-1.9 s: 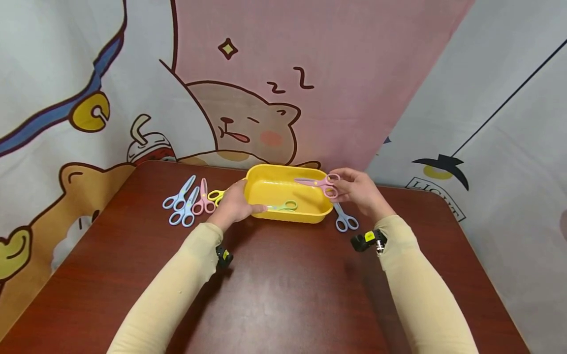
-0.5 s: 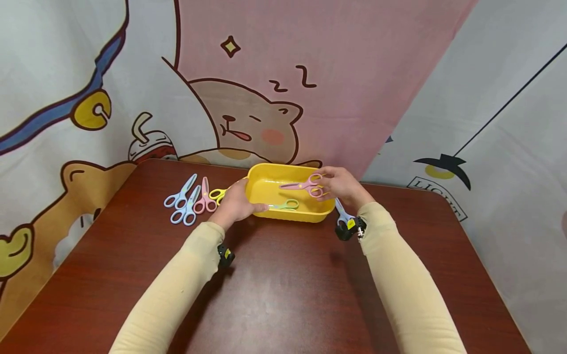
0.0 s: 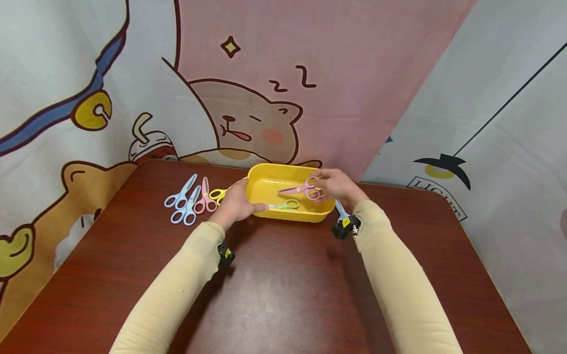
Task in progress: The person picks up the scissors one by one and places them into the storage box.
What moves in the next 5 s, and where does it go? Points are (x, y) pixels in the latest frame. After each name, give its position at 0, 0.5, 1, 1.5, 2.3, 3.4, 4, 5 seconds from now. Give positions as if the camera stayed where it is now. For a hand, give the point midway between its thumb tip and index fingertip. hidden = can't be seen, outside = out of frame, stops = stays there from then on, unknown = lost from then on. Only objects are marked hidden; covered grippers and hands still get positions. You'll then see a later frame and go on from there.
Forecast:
pink scissors with purple blades: (302, 189) (299, 192) (296, 195) stops
right hand: (317, 182) (313, 186) (312, 189) (312, 192) (313, 192) (334, 185) (349, 189) (356, 204)

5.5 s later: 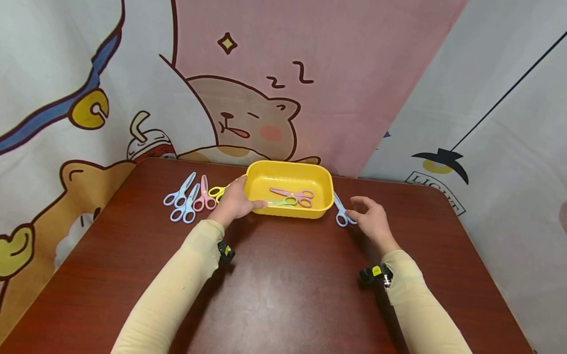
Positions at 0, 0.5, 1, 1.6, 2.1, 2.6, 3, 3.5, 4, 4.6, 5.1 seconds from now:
light blue scissors: (341, 209) (341, 209) (342, 209) (342, 210) (342, 208) (345, 205) (347, 205) (348, 204) (351, 203) stops

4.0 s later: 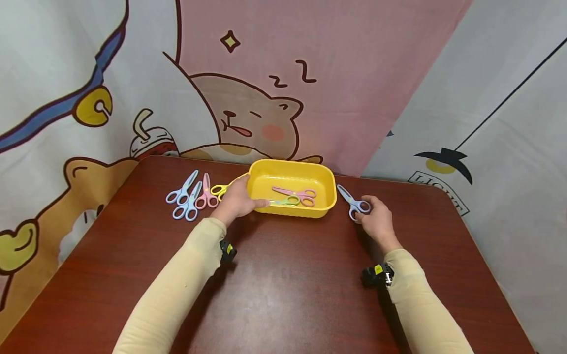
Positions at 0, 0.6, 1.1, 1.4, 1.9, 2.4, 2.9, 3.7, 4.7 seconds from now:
light blue scissors: (353, 203) (356, 202) (357, 202) (358, 201) (360, 198) (361, 195) (362, 193) (360, 187) (351, 181)
right hand: (366, 206) (368, 206) (369, 206) (370, 204) (373, 201) (374, 199) (375, 196) (373, 190) (366, 183)

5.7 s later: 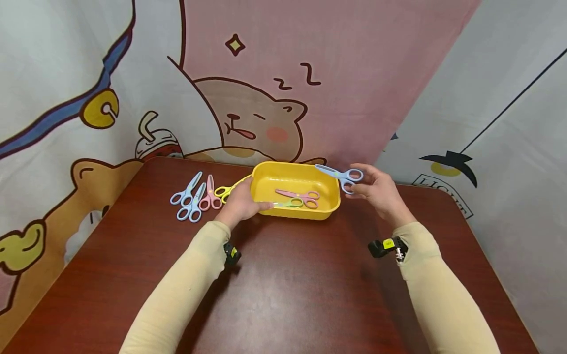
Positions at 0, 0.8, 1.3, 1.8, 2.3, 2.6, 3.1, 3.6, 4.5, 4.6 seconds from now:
light blue scissors: (341, 176) (324, 173) (316, 171) (309, 173) (303, 175) (299, 177) (298, 178) (297, 180) (293, 182) (292, 184)
right hand: (357, 177) (338, 173) (330, 170) (322, 170) (318, 172) (315, 172) (314, 173) (314, 175) stops

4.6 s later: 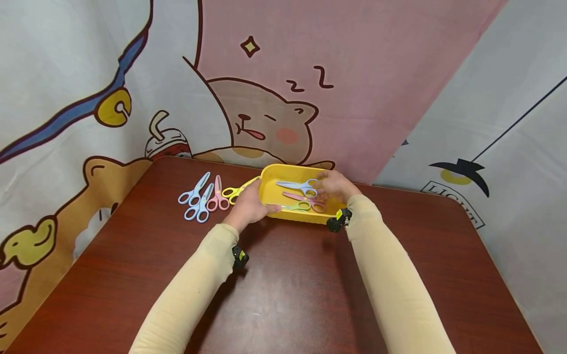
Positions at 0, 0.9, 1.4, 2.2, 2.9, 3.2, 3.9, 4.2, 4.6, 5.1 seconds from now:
right hand: (320, 181) (323, 180) (329, 183) (347, 188) (353, 194) (352, 198) (346, 201) stops

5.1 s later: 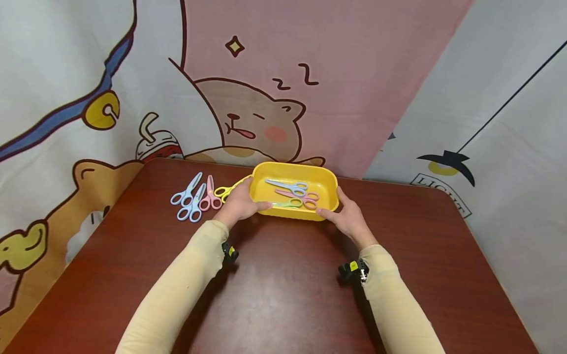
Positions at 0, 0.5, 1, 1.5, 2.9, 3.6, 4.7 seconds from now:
left hand: (268, 191) (269, 191) (253, 188) (228, 183) (189, 193) (186, 198) (189, 190)

